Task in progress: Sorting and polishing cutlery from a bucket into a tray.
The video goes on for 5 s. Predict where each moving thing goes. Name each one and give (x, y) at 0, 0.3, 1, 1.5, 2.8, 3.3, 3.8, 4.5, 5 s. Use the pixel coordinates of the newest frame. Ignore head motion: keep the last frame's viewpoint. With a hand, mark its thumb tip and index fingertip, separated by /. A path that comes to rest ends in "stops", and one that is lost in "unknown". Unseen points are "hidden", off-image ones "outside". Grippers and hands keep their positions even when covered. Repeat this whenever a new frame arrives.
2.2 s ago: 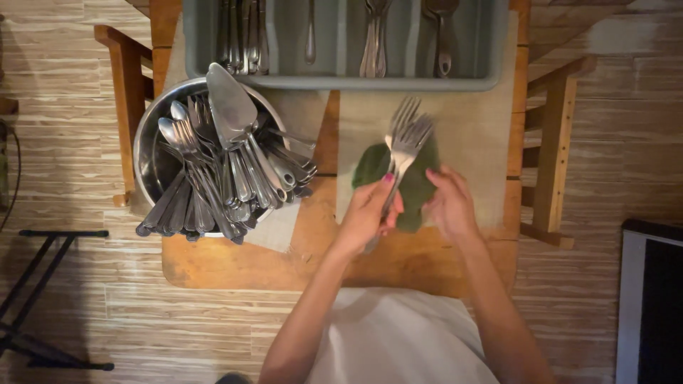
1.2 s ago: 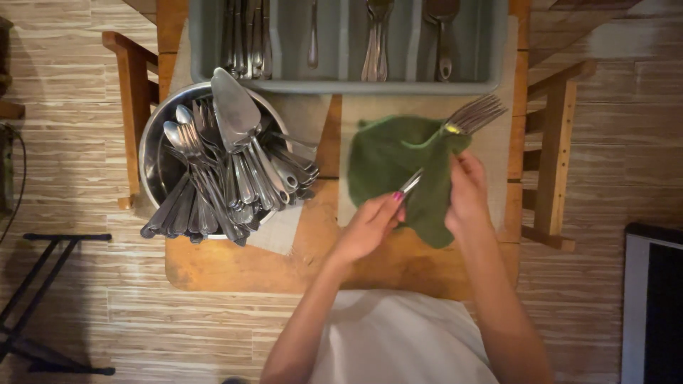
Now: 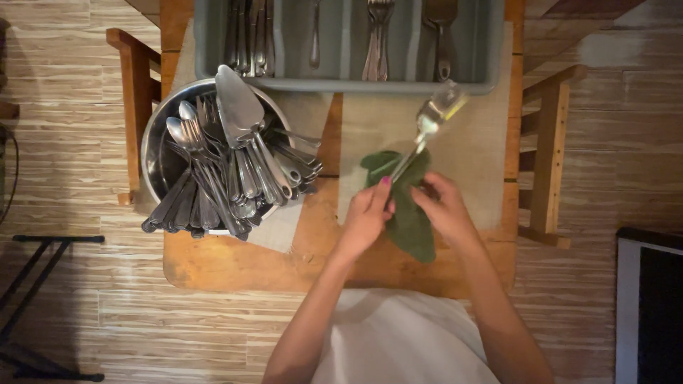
green cloth: (403, 201) (416, 193) stops
small bunch of steel forks: (414, 151) (405, 142) (400, 93) (394, 29) (371, 25) hidden hidden hidden hidden
left hand: (384, 181)/(393, 205) (383, 178)/(392, 200) (391, 151)/(400, 166) (385, 81)/(375, 67) (392, 108)/(395, 97) (350, 150)/(349, 146) (259, 187)/(269, 189) (211, 189)/(215, 186) (220, 184)/(219, 177)
right hand: (410, 189)/(405, 179) (424, 175)/(433, 148) (393, 129)/(392, 129) (391, 96)/(390, 89) (402, 115)/(388, 85) (350, 160)/(330, 134) (255, 206)/(239, 181) (241, 199)/(239, 187) (248, 182)/(255, 179)

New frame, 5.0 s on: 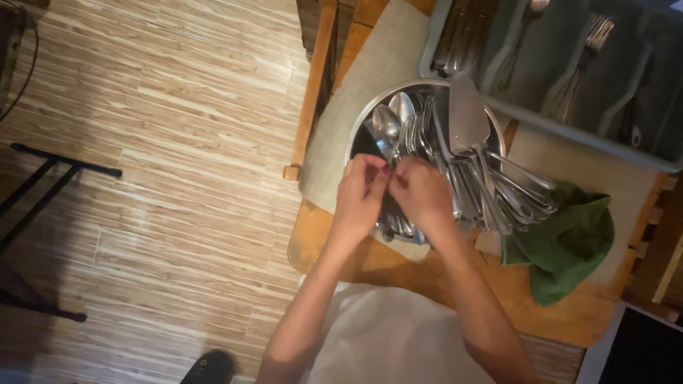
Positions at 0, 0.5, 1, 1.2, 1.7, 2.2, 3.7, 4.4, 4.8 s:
bunch of steel dinner forks: hidden (388, 158) (387, 157) (386, 157) (396, 162) (381, 160) (393, 160) (375, 150) (377, 150)
wide-tined serving fork: hidden hidden hidden hidden hidden hidden (427, 125) (384, 150) (388, 149)
left hand: (382, 172)/(380, 164) (388, 168)/(395, 168) (393, 172)/(396, 171) (396, 172)/(391, 172) (398, 167)/(407, 174) (385, 167)/(395, 169) (396, 170)/(407, 172) (380, 158)/(387, 166) (385, 161)/(390, 166)
right hand: (395, 176)/(403, 175) (420, 168)/(424, 160) (406, 174)/(411, 162) (412, 177)/(414, 166) (420, 175)/(416, 146) (427, 173)/(429, 154) (422, 131)/(428, 131) (418, 155)/(418, 144) (414, 156)/(424, 161)

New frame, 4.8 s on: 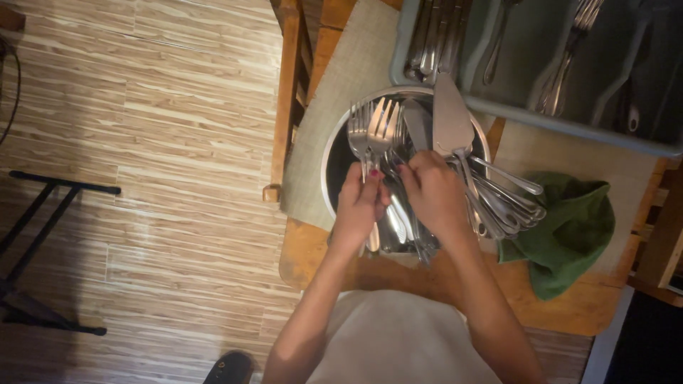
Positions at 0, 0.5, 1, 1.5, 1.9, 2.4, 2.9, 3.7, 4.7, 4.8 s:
bunch of steel dinner forks: (365, 162) (369, 163) (381, 165) (367, 170) (367, 175) (386, 190) (415, 219) (499, 241) (499, 203) (498, 204)
wide-tined serving fork: (377, 160) (379, 161) (393, 162) (379, 168) (381, 175) (388, 190) hidden hidden (506, 203) (505, 202)
left hand: (374, 174)/(381, 178) (377, 171)/(386, 179) (387, 176)/(391, 167) (373, 174)/(386, 178) (377, 181)/(389, 187) (387, 189)/(404, 186) (417, 218)/(428, 224) (501, 240)/(504, 242) (506, 206)/(505, 212) (506, 206)/(505, 211)
right hand: (405, 167)/(415, 171) (407, 164)/(416, 169) (393, 165)/(397, 170) (405, 173)/(413, 173) (429, 164)/(433, 174) (402, 191)/(406, 197) (436, 218)/(443, 225) (533, 250)/(538, 252) (518, 217)/(521, 201) (544, 208)/(553, 194)

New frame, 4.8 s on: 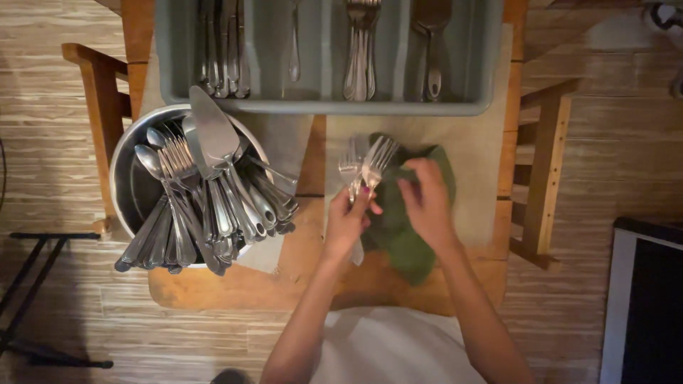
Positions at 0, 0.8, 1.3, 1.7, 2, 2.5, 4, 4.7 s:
green cloth: (411, 211) (401, 172) (401, 179) (403, 180) (386, 169) (375, 190) (381, 203) (381, 203)
bunch of steel dinner forks: (360, 190) (355, 198) (350, 204) (350, 208) (364, 212) (357, 200) (361, 190) (355, 126)
wide-tined serving fork: (367, 187) hidden hidden (364, 209) (381, 216) (372, 202) (390, 148) (384, 94)
steel dinner fork: hidden hidden hidden hidden hidden hidden (386, 143) (386, 87)
left hand: (365, 190)/(372, 195) (370, 205)/(371, 206) (365, 214)/(370, 204) (361, 210)/(362, 213) (378, 218)/(383, 225) (370, 204)/(374, 213) (371, 182)/(382, 203) (361, 116)/(370, 119)
right hand: (401, 185)/(403, 168) (396, 183)/(388, 161) (380, 222)/(373, 206) (430, 180)/(434, 165) (444, 172)/(437, 168) (391, 206)/(376, 199) (376, 166)/(381, 176) (383, 107)/(387, 105)

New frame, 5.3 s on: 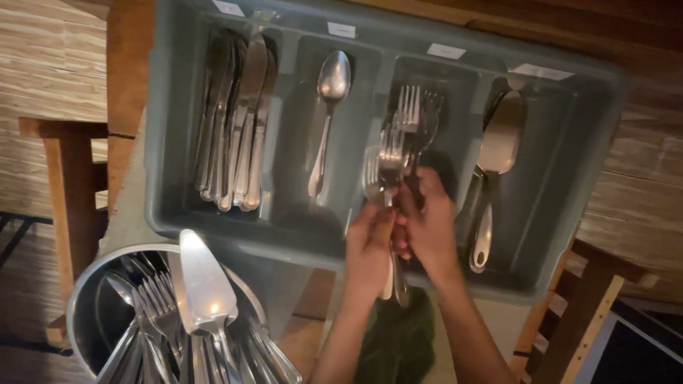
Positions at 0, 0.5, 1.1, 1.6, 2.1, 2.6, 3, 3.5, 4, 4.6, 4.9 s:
green cloth: (397, 341) (397, 341) (397, 341) (397, 341) outside outside outside outside outside outside outside
bunch of steel dinner forks: (384, 208) (383, 211) (384, 251) (362, 308) (348, 335) (357, 375) outside outside (368, 383) outside outside
wide-tined serving fork: (411, 171) (405, 163) (394, 169) stops
steel dinner fork: (407, 149) (398, 131) (398, 131) hidden hidden hidden hidden hidden hidden hidden hidden
left hand: (390, 213)/(397, 196) (387, 214)/(396, 199) (382, 253)/(396, 249) (364, 311)/(371, 306) (356, 343)/(362, 327) outside/(367, 372) outside outside outside outside outside
right hand: (399, 189)/(401, 186) (408, 195)/(409, 176) (418, 282)/(415, 262) (375, 355)/(389, 323) (430, 372)/(460, 364) outside outside outside outside outside outside

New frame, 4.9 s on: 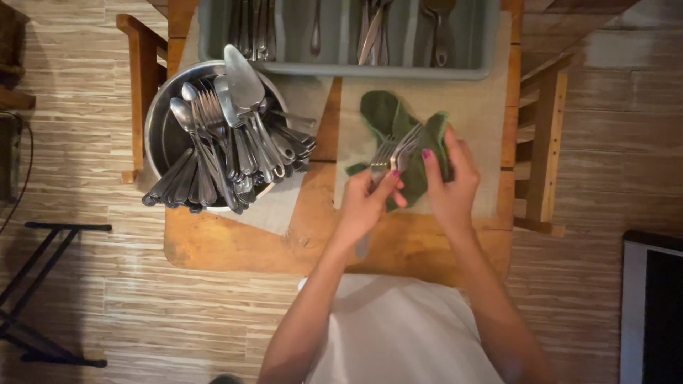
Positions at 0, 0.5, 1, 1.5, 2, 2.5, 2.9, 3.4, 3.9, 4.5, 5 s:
bunch of steel dinner forks: (386, 173) (389, 172) (382, 169) (381, 178) (386, 175) (381, 167) (380, 170) (382, 167) (383, 168) (369, 150) (378, 146)
left hand: (395, 174)/(399, 187) (396, 167)/(394, 192) (387, 164)/(395, 186) (371, 162)/(393, 179) (385, 171)/(397, 170) (384, 167)/(387, 173) (382, 173)/(387, 171) (389, 168)/(393, 171) (387, 172)/(388, 178) (371, 149)/(376, 146) (383, 145)/(387, 141)
right hand: (431, 152)/(440, 131) (432, 137)/(415, 119) (418, 166)/(417, 170) (395, 165)/(398, 151) (415, 144)/(420, 144) (423, 164)/(440, 132) (401, 175)/(388, 150) (438, 141)/(440, 122) (430, 143)/(423, 133) (412, 170)/(414, 182) (393, 168)/(384, 158)

